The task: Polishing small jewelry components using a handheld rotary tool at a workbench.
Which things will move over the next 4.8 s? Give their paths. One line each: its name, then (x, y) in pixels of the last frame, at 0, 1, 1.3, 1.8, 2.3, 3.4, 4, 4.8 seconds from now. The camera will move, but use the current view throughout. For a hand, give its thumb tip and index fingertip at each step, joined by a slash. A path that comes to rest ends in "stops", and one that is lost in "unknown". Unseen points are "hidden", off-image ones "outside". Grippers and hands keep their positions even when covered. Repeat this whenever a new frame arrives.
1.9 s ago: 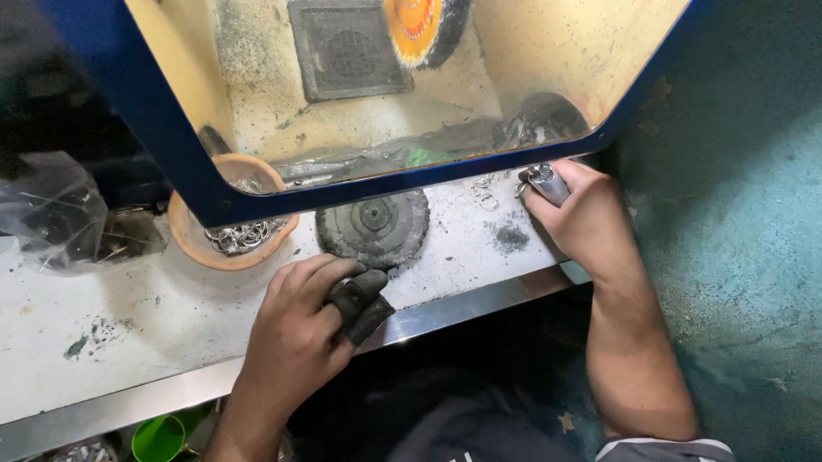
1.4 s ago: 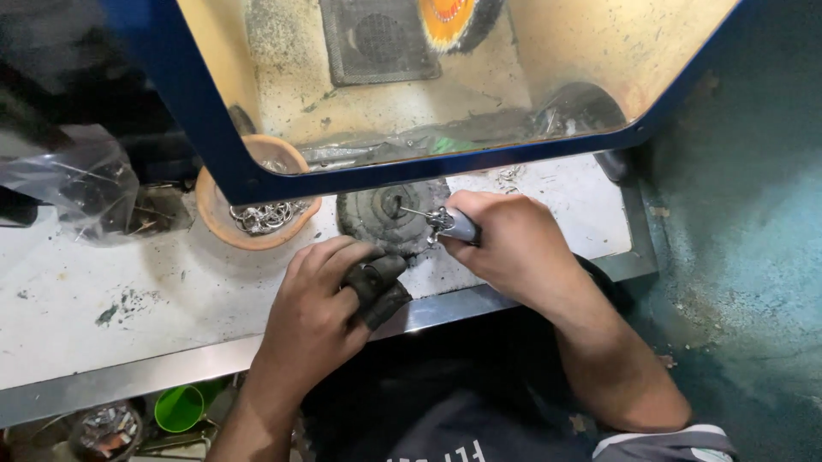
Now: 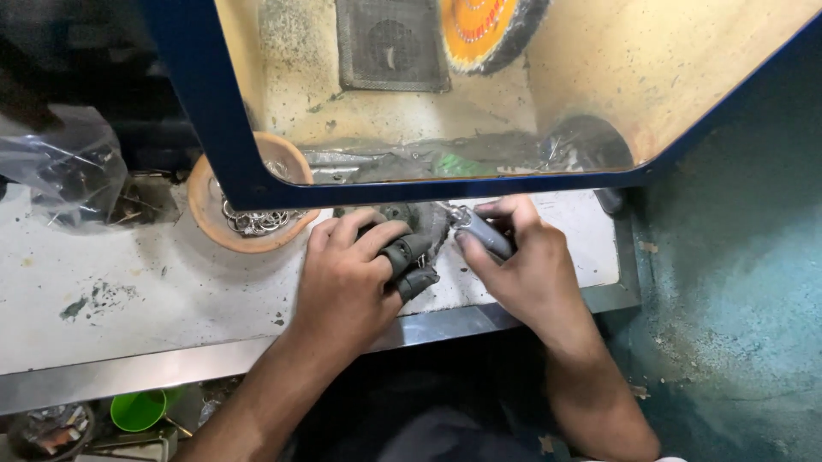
handheld rotary tool: (485, 236) (502, 210) (509, 241) (481, 260) stops
left hand: (394, 276)/(402, 262) (425, 268)/(410, 252) (412, 265)/(403, 267) (391, 270)/(405, 264) (390, 278)/(394, 276) (390, 267)/(395, 269) (397, 272)/(395, 272) (383, 271)/(394, 271)
right hand: (462, 238)/(482, 212) (479, 211)/(510, 202) (491, 247)/(511, 222) (452, 266)/(475, 248) stops

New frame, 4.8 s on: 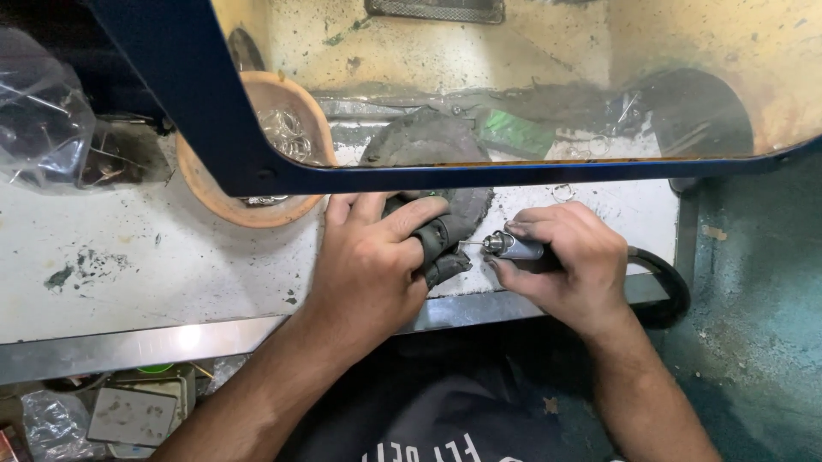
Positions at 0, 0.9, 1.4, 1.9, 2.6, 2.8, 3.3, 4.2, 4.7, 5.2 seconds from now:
left hand: (409, 256)/(421, 257) (408, 263)/(420, 259) (438, 257)/(425, 255) (421, 265)/(423, 258) (419, 265)/(424, 259) (425, 260)/(428, 257) (462, 258)/(431, 252) (452, 257)/(429, 256) (431, 256)/(428, 257) (455, 259)/(433, 252)

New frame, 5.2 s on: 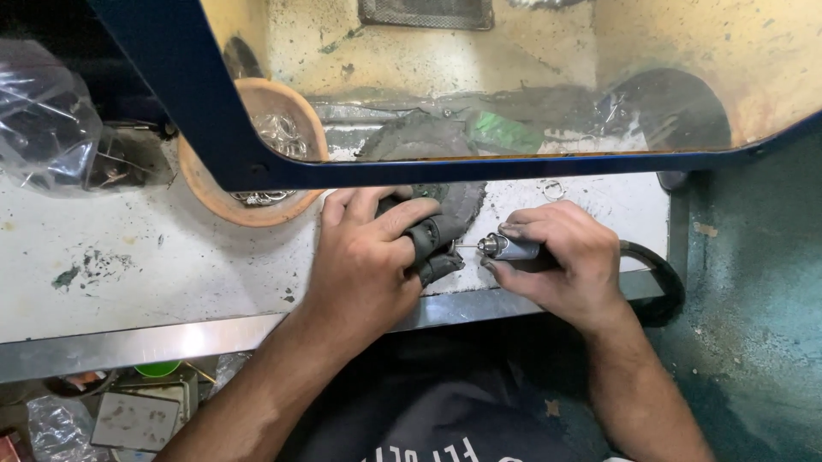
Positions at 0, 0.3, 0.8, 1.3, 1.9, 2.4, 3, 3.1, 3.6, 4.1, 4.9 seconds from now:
handheld rotary tool: (518, 248) (514, 247) (516, 247) (557, 236) (561, 234) (565, 235) (565, 236) (566, 237) (628, 210) (626, 161) (588, 207)
left hand: (448, 256)/(426, 249) (447, 253)/(429, 249) (456, 259)/(425, 249) (414, 262)/(418, 253) (427, 261)/(427, 254) (436, 277)/(429, 237) (319, 286)/(282, 237) (371, 322)/(348, 273) (372, 302)/(374, 302) (400, 300)/(385, 288) (383, 301)/(386, 292)
right hand: (487, 258)/(506, 233) (478, 260)/(499, 230) (480, 258)/(506, 228) (536, 230)/(569, 225) (537, 227)/(569, 219) (543, 230)/(573, 220) (543, 229)/(577, 220) (545, 227)/(576, 220) (584, 206)/(639, 176) (608, 159)/(619, 115) (558, 214)/(577, 212)

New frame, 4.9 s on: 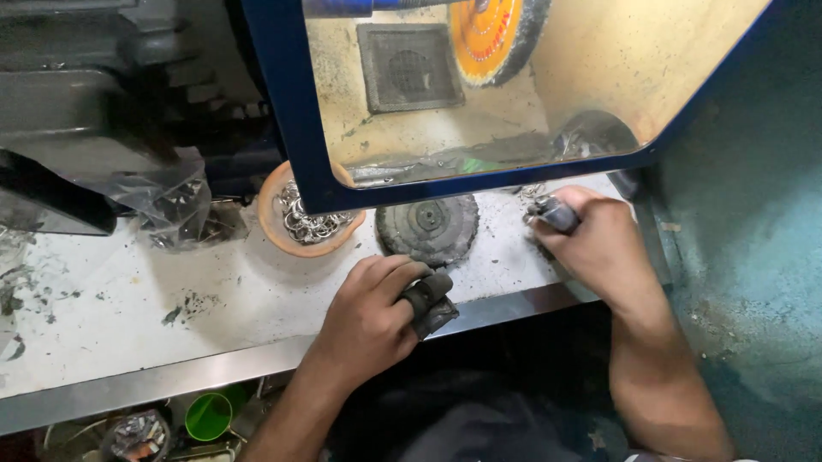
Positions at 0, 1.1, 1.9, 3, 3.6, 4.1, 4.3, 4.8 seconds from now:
handheld rotary tool: (560, 216) (489, 221) (535, 207) (537, 221) (512, 244) stops
small silver ring: (528, 218) (459, 252) (458, 251) (456, 252) (462, 253) stops
left hand: (412, 305)/(414, 295) (444, 271)/(440, 249) (426, 269)/(439, 255) (431, 263)/(440, 256) stops
right hand: (538, 225)/(553, 221) (466, 249)/(484, 209) (521, 210)/(550, 195) (525, 232)/(535, 206) (484, 257)/(501, 233) stops

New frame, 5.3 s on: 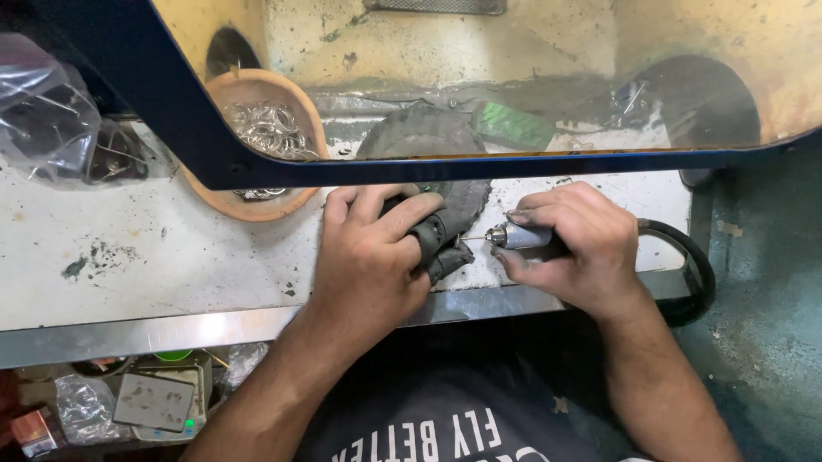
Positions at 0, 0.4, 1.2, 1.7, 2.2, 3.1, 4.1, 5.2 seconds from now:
left hand: (416, 255)/(430, 245) (416, 254)/(432, 244) (414, 255)/(431, 247) (412, 255)/(415, 258) (410, 258)/(415, 257) (419, 251)/(420, 252) (411, 260)/(412, 261) (421, 253)/(418, 256)

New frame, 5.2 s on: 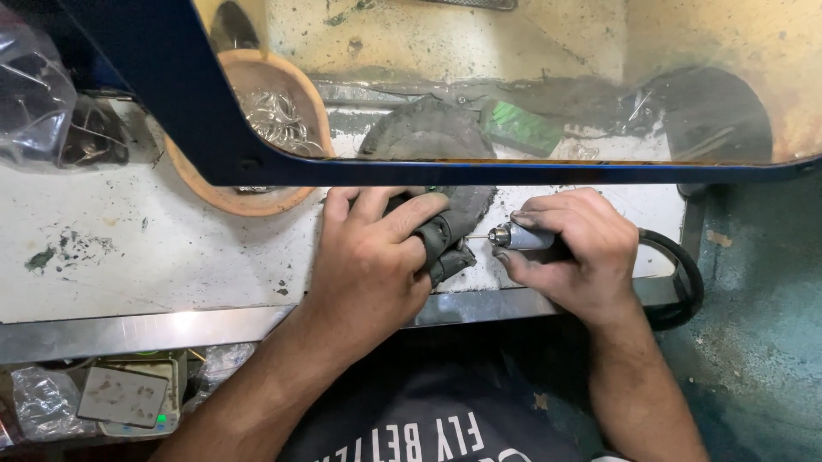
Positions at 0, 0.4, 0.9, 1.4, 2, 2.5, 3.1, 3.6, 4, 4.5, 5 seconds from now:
handheld rotary tool: (529, 237) (531, 237) (523, 239) (533, 241) (593, 233) (590, 230) (592, 234) (601, 234) (659, 205) (639, 165) (651, 191)
small silver ring: (461, 241) (462, 242) (459, 243) (462, 243) (467, 238) (467, 238) (272, 196) hidden hidden hidden hidden
left hand: (424, 254)/(421, 257) (414, 259)/(420, 258) (416, 259)/(422, 256) (415, 261)/(422, 254) (421, 257)/(426, 249) (466, 258)/(451, 225) (316, 222)/(251, 209) (346, 325)/(328, 278) (422, 319)/(411, 283) (418, 314)/(405, 279) (398, 301)/(399, 275)
right hand: (495, 244)/(523, 221) (502, 238)/(522, 221) (485, 252)/(512, 222) (498, 254)/(521, 222) (569, 222)/(604, 221) (565, 223)/(602, 220) (567, 224)/(602, 219) (579, 223)/(612, 218) (618, 197)/(675, 172) (611, 167)/(632, 115) (615, 192)/(645, 205)

